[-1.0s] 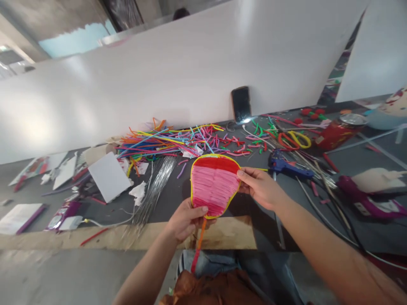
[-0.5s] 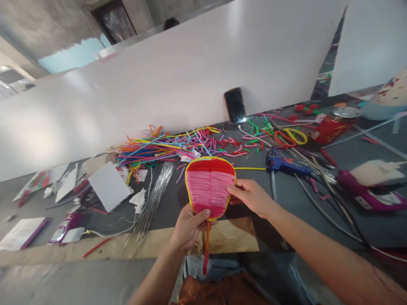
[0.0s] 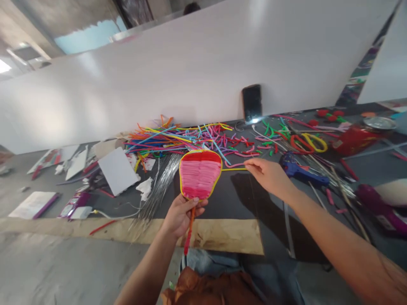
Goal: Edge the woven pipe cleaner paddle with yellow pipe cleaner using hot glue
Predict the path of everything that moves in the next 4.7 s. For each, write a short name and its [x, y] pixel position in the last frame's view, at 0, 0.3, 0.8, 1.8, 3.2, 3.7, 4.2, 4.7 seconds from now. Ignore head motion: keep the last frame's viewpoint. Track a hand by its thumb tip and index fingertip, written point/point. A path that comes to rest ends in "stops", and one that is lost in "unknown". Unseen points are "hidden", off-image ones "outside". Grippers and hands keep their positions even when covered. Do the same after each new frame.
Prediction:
pink and red woven pipe cleaner paddle: [200, 177] [191, 176] [188, 174] [212, 162] [219, 163] [227, 191] [229, 194] [229, 194]
yellow pipe cleaner: [243, 169] [239, 171] [243, 156] [292, 200] [230, 207] [271, 246] [316, 286] [288, 244]
left hand: [202, 199]/[199, 194] [189, 195]/[189, 194] [193, 201]/[191, 190] [215, 192]/[213, 185] [217, 187]/[220, 186] [212, 207]/[214, 211] [202, 231]/[210, 221] [203, 218]/[208, 208]
right hand: [246, 168]/[240, 167] [229, 173]/[227, 173] [244, 159]/[243, 155] [272, 197]/[273, 184] [222, 196]/[228, 203] unknown

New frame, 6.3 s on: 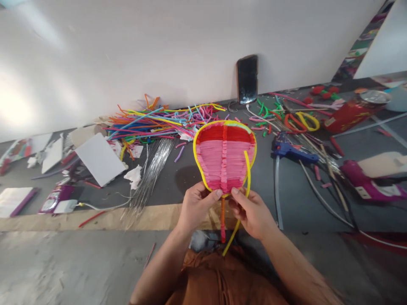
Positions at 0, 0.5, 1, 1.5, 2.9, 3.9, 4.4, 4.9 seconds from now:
pink and red woven pipe cleaner paddle: [225, 160] [228, 161] [238, 155] [234, 155] [213, 159] [221, 159] [225, 152] [207, 160]
yellow pipe cleaner: [244, 205] [242, 201] [244, 199] [240, 199] [237, 205] [238, 195] [245, 187] [272, 185]
left hand: [223, 191]/[222, 185] [221, 188]/[221, 186] [228, 193]/[223, 196] [223, 188]/[220, 197] [216, 181]/[217, 184] [220, 184]/[219, 186] [217, 182]/[220, 183] [203, 184]/[201, 193]
right hand: [230, 190]/[236, 199] [228, 190]/[232, 196] [232, 184]/[236, 194] [226, 185]/[230, 192] [223, 188]/[228, 196] [226, 184]/[229, 192] [231, 177]/[238, 182] [257, 172]/[251, 165]

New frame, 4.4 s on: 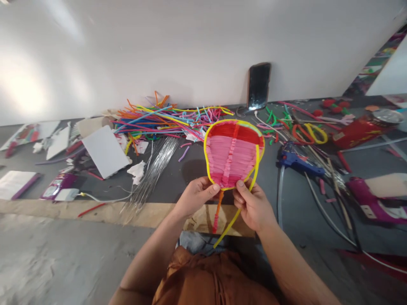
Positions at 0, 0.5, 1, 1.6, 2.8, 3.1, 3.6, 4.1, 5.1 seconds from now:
pink and red woven pipe cleaner paddle: [231, 156] [212, 162] [205, 179] [206, 175] [220, 167] [216, 165] [216, 176] stops
yellow pipe cleaner: [249, 193] [278, 194] [252, 222] [225, 252] [235, 214] [233, 209] [292, 195] [256, 217] [250, 215]
left hand: [222, 186]/[223, 186] [207, 186]/[204, 194] [180, 213]/[183, 212] [190, 200]/[193, 197] [216, 197]/[218, 200] [219, 198]/[222, 201] [207, 199]/[199, 208] [198, 216]/[202, 207] [199, 213]/[200, 205]
right hand: [236, 181]/[242, 188] [264, 179]/[257, 172] unknown

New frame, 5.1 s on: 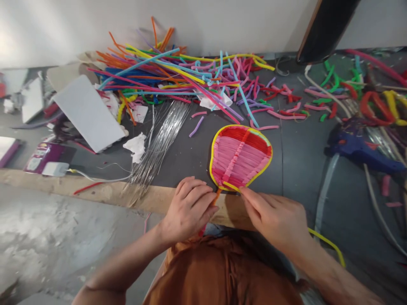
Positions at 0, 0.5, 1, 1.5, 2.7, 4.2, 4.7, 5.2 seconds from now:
yellow pipe cleaner: [289, 219] [284, 220] [284, 217] [284, 187] [283, 151] [281, 168] [267, 214] [260, 210]
left hand: [216, 205]/[217, 196] [225, 218]/[223, 190] [226, 217]/[226, 190] [226, 212]/[226, 192] [212, 203]/[225, 190] [199, 196]/[216, 186] [205, 196]/[213, 182] [213, 191]/[210, 177]
right hand: [248, 196]/[241, 190] [241, 200]/[233, 195] [250, 200]/[238, 193] [261, 183]/[261, 184] [263, 157]/[274, 157] [270, 172]/[268, 169] [247, 203]/[234, 199] [236, 204]/[224, 198]

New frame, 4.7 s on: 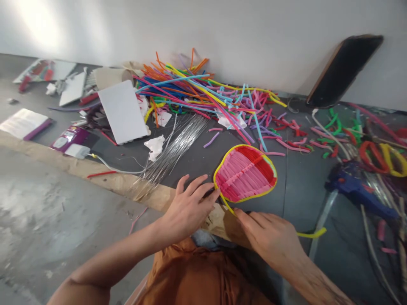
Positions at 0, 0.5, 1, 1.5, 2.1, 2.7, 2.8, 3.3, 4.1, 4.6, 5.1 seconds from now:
pink and red woven pipe cleaner paddle: [244, 175] [243, 175] [244, 174] [245, 173] [247, 174] [243, 172] [241, 173] [250, 181] [238, 180] stops
yellow pipe cleaner: [267, 232] [261, 226] [262, 225] [261, 225] [263, 223] [274, 206] [289, 198] [308, 169] [266, 164] [264, 162] [258, 160]
left hand: [210, 203]/[219, 192] [219, 200]/[218, 186] [218, 194]/[219, 180] [219, 193]/[216, 180] [216, 190]/[218, 177] [212, 188]/[214, 175] [209, 188]/[211, 177] [233, 179]/[240, 172] [237, 144]/[240, 147] [230, 147]/[235, 150] [223, 147]/[224, 150]
right hand: [249, 218]/[237, 211] [238, 216]/[227, 209] [239, 215]/[229, 206] [249, 218]/[234, 210] [249, 213]/[236, 207] [268, 202]/[262, 203] [285, 196]/[277, 195] [298, 164]/[289, 161] [265, 161]/[259, 161] [263, 164]/[258, 164] [264, 166]/[257, 163]

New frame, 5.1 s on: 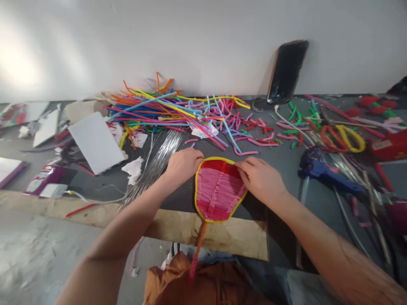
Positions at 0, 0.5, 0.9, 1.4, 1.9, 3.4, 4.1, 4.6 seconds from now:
pink and red woven pipe cleaner paddle: [219, 191] [218, 190] [220, 189] [220, 190] [221, 193] [209, 203] [210, 200] [218, 200]
yellow pipe cleaner: [234, 164] [232, 162] [239, 158] [271, 154] [285, 151] [254, 167] [263, 169] [262, 170]
left hand: [200, 159]/[203, 161] [203, 159]/[210, 159] [204, 157]/[209, 158] [236, 147]/[241, 148] [224, 163]/[224, 163] [211, 165]/[216, 166] [202, 175]/[220, 155] [220, 163]/[221, 166]
right hand: [241, 169]/[235, 167] [241, 167]/[234, 165] [247, 159]/[240, 157] [262, 153]/[251, 147] [281, 153]/[272, 148] [229, 163]/[225, 163] [237, 162]/[231, 161] [234, 164]/[228, 161]

